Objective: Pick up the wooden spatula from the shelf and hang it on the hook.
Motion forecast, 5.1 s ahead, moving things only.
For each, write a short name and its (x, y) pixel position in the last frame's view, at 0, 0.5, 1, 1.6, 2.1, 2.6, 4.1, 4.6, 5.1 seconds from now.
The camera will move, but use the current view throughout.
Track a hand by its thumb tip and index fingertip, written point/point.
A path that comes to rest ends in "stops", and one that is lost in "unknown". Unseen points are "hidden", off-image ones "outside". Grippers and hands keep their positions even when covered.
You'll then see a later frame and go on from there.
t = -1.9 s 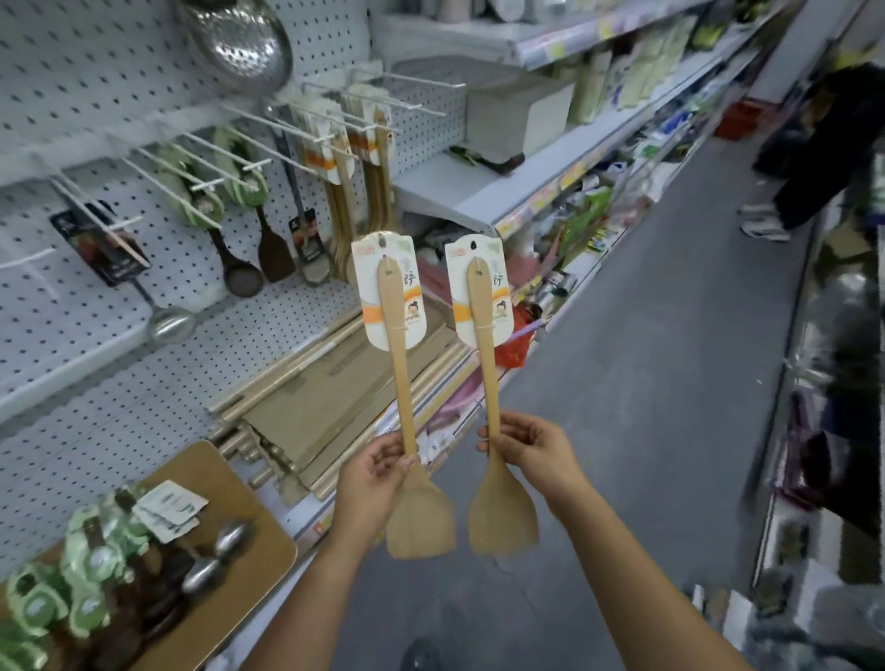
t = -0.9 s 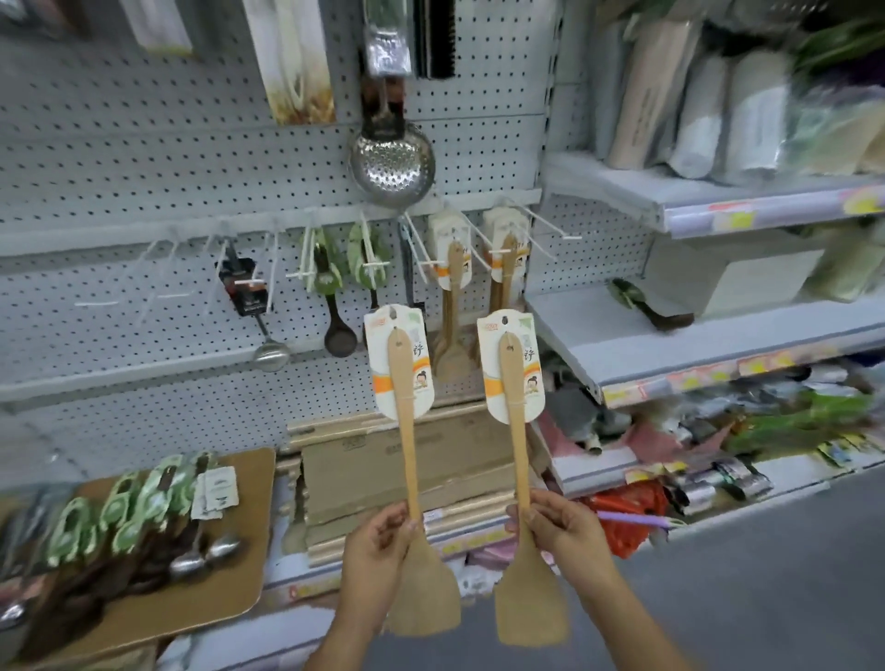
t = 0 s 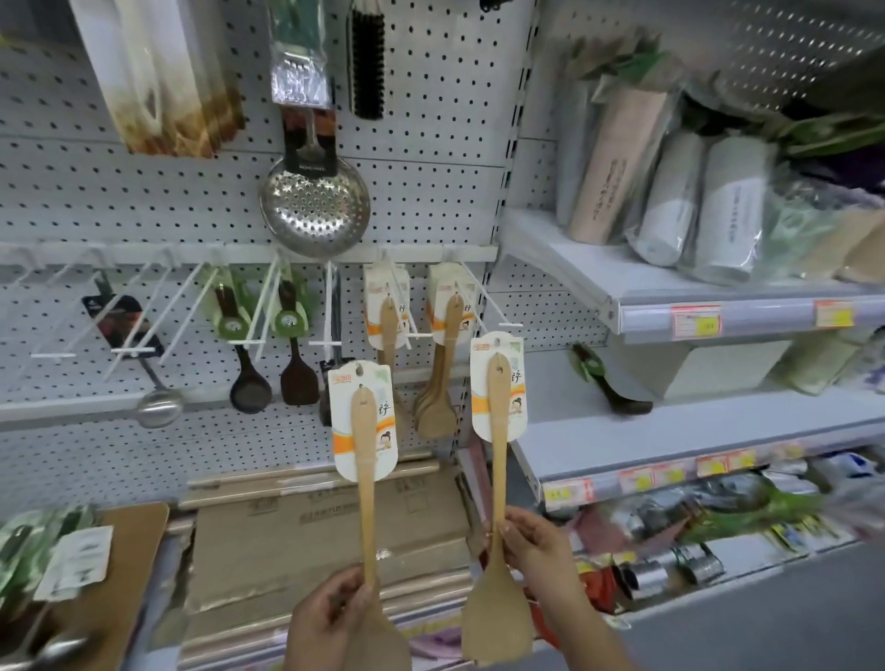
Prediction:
wooden spatula with card label: (498, 493) (495, 474) (463, 400) (451, 357) stops
wooden spatula with card label: (368, 528) (398, 512) (401, 502) (393, 511) (427, 510) (429, 487) (403, 385) (388, 378) (388, 366)
left hand: (372, 593)/(375, 569) (402, 574)/(411, 554) (407, 566)/(410, 549) (397, 577)/(404, 554) (424, 582)/(425, 564) (431, 554)/(428, 541) (403, 415)/(405, 412) (382, 416)/(393, 412) (273, 468)/(243, 464)
right hand: (503, 526)/(491, 523) (501, 507)/(492, 504) (470, 429)/(463, 428) (460, 419)/(457, 415) (423, 422)/(418, 404) (420, 400)/(416, 386) (402, 313)/(398, 319) (388, 331)/(400, 353) (311, 456)/(314, 431)

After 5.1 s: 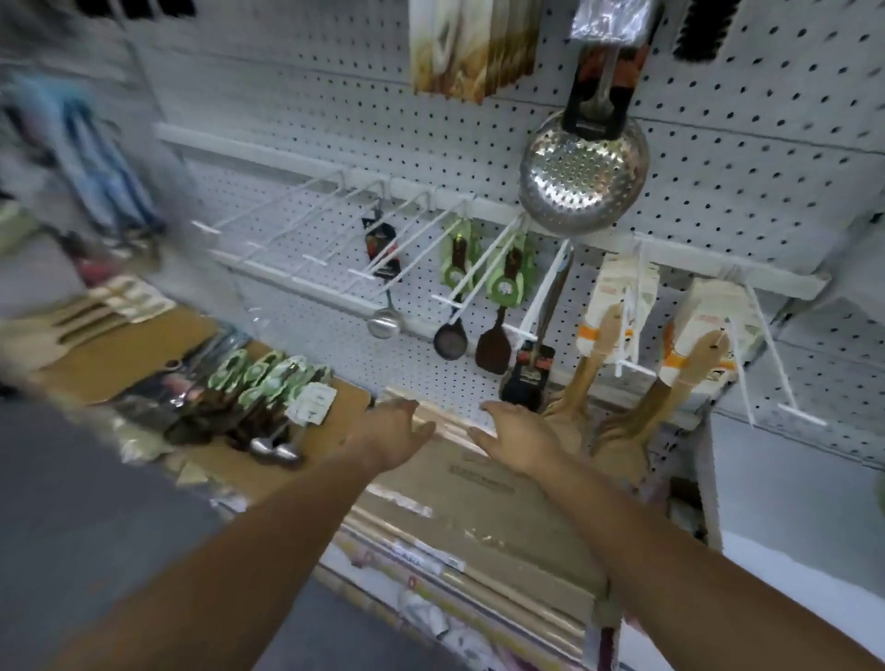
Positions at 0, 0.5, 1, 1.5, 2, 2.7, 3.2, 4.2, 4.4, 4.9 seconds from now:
wooden spatula with card label: hidden (99, 333) (99, 333) (99, 333) (99, 333) (99, 333) (99, 333) (78, 333) (55, 338) outside
wooden spatula with card label: hidden hidden (85, 323) (85, 323) (85, 323) (85, 323) (85, 323) (61, 322) (52, 323) (7, 342)
left hand: (433, 421)/(415, 402) (66, 498)/(30, 483) outside outside outside outside (26, 325)/(41, 319) (50, 324)/(53, 321) (34, 326)/(39, 324) outside
right hand: (468, 427)/(482, 404) (144, 469)/(173, 439) outside outside outside outside/(13, 337) (51, 331)/(71, 334) (66, 337)/(70, 331) (37, 338)/(49, 339) outside

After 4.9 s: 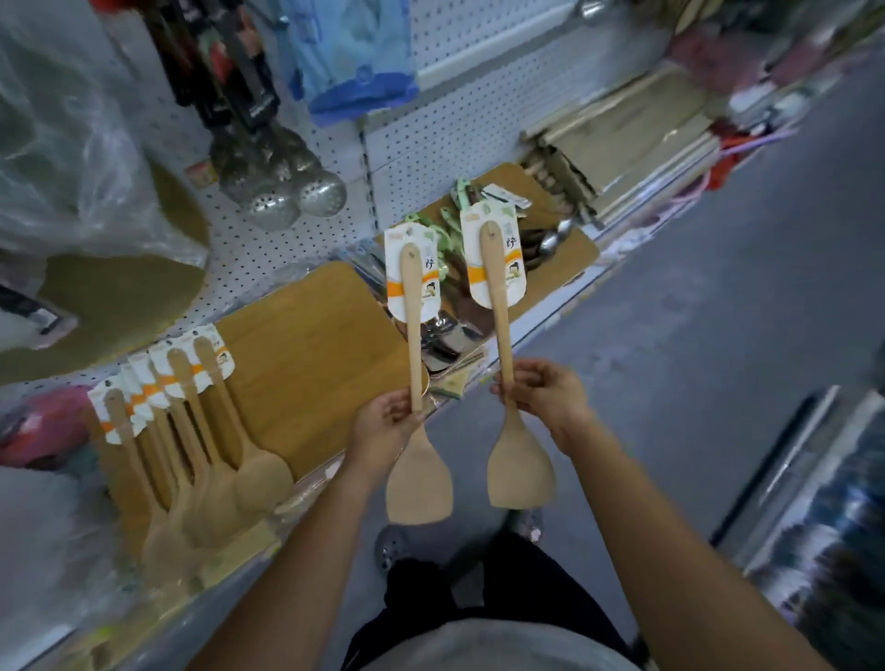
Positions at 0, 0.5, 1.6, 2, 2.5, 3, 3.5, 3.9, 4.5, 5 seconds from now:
wooden spatula with card label: (505, 354) (869, 260) outside outside outside outside outside outside outside outside
wooden spatula with card label: (416, 374) (719, 242) outside outside outside outside outside outside outside outside
left hand: (425, 418)/(416, 395) (712, 299)/(712, 263) outside outside outside outside outside (883, 6)/outside outside outside
right hand: (506, 390)/(504, 375) (851, 301)/(857, 279) outside outside outside outside outside outside outside outside

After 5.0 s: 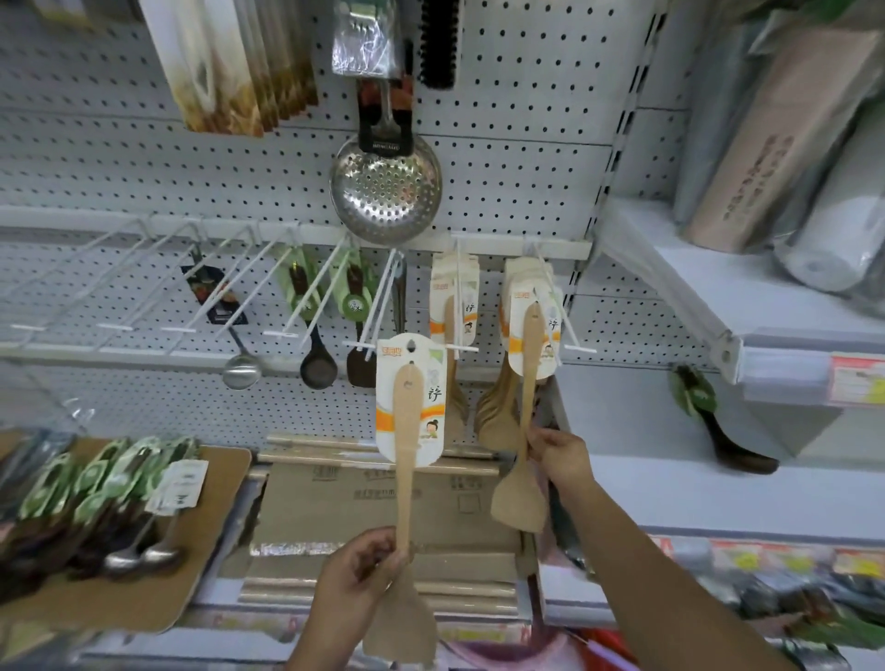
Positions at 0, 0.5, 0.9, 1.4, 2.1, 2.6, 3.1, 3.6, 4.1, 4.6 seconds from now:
wooden spatula with card label: (526, 405) (519, 364) (519, 364) (519, 364) (519, 364) (519, 364) (519, 364) (519, 364) hidden hidden
wooden spatula with card label: (404, 498) (462, 516) (477, 518) (461, 517) (447, 455) (443, 382) (439, 370) (445, 383) hidden hidden
left hand: (405, 560)/(411, 546) (458, 573)/(454, 555) (468, 573)/(464, 555) (454, 561)/(456, 557) (443, 501)/(446, 496) (441, 426)/(441, 421) (433, 426)/(423, 423) (240, 500)/(187, 476) outside outside
right hand: (532, 436)/(524, 444) (533, 396)/(506, 399) (486, 430)/(484, 405) (471, 417)/(467, 398) (457, 368)/(460, 365) (455, 322)/(457, 318) (458, 385)/(463, 402) (256, 485)/(267, 430) outside outside

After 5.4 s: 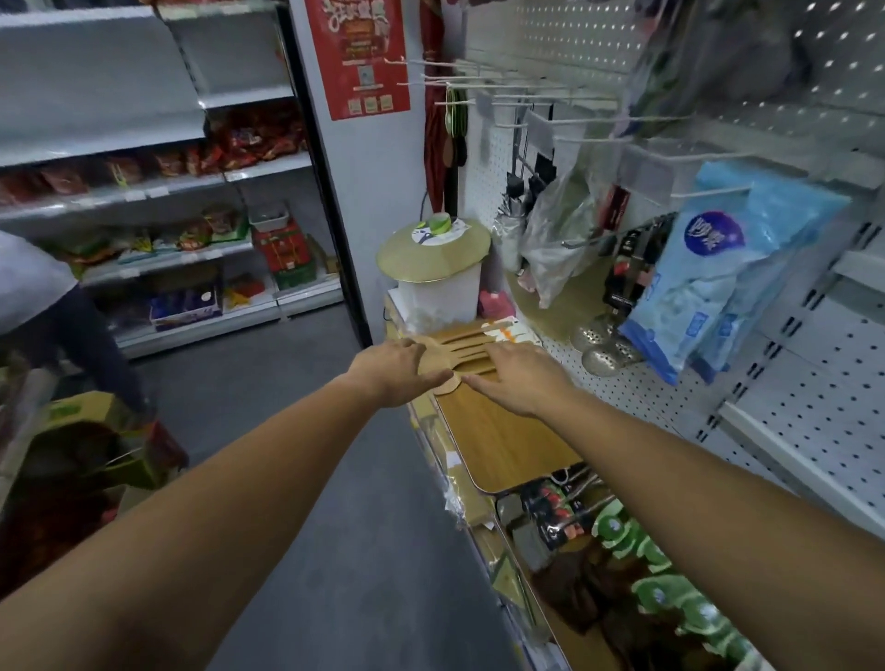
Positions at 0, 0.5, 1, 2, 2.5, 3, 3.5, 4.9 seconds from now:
wooden spatula with card label: (477, 368) (477, 368) (477, 368) (487, 370) (474, 379) (437, 453) outside hidden
wooden spatula with card label: (467, 354) (467, 354) (467, 354) (472, 351) (470, 354) (462, 392) (464, 590) hidden
left hand: (451, 372)/(420, 348) (417, 328)/(407, 317) (444, 351)/(443, 340) (463, 352)/(472, 349) (454, 361)/(457, 356) (427, 398)/(441, 395) (397, 575)/(438, 583) unknown
right hand: (463, 374)/(490, 354) (425, 330)/(455, 333) (452, 361)/(476, 372) (480, 371)/(487, 377) (459, 380)/(466, 389) (411, 455)/(428, 460) outside unknown

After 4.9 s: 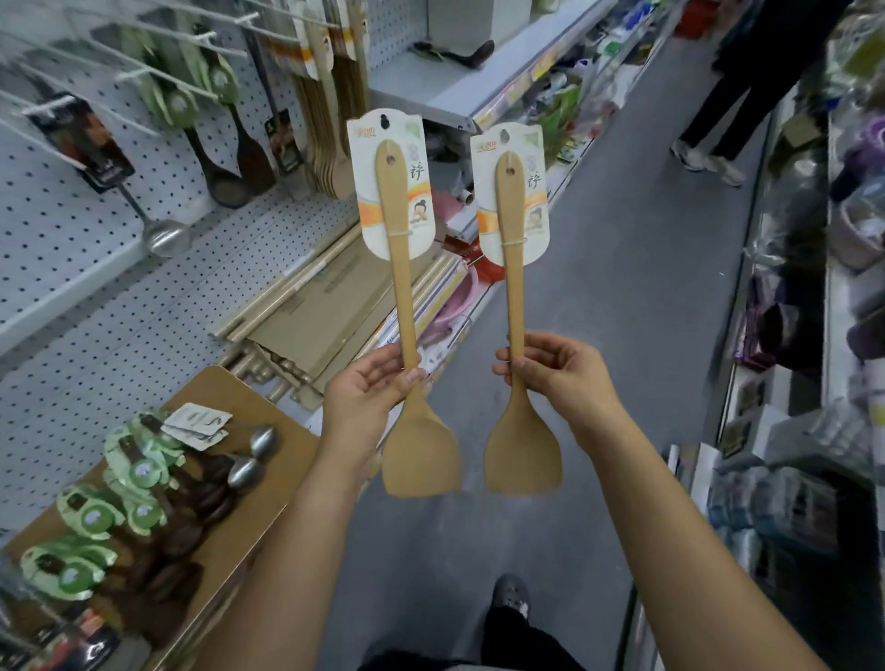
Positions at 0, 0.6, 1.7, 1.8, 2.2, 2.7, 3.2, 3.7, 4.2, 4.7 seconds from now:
wooden spatula with card label: (516, 315) (500, 212) (477, 110) (473, 104) (463, 95) (444, 89) (393, 84) (396, 25) stops
wooden spatula with card label: (405, 310) (420, 226) (435, 142) (433, 140) (419, 130) (415, 120) (428, 125) (451, 115) (448, 116) (425, 113)
left hand: (422, 376)/(409, 349) (440, 278)/(429, 258) (460, 172)/(453, 162) (458, 169)/(451, 160) (445, 158)/(437, 151) (444, 144)/(435, 139) (459, 148)/(448, 146) (467, 155)/(459, 155) (461, 156)/(456, 156) (439, 145)/(436, 141)
right hand: (518, 365)/(510, 345) (509, 259)/(499, 244) (494, 141)/(483, 138) (489, 135)/(478, 134) (474, 119)/(464, 117) (458, 111)/(450, 106) (409, 101)/(404, 107) (430, 20)/(421, 46) (423, 43)/(417, 37) (394, 34)/(393, 41)

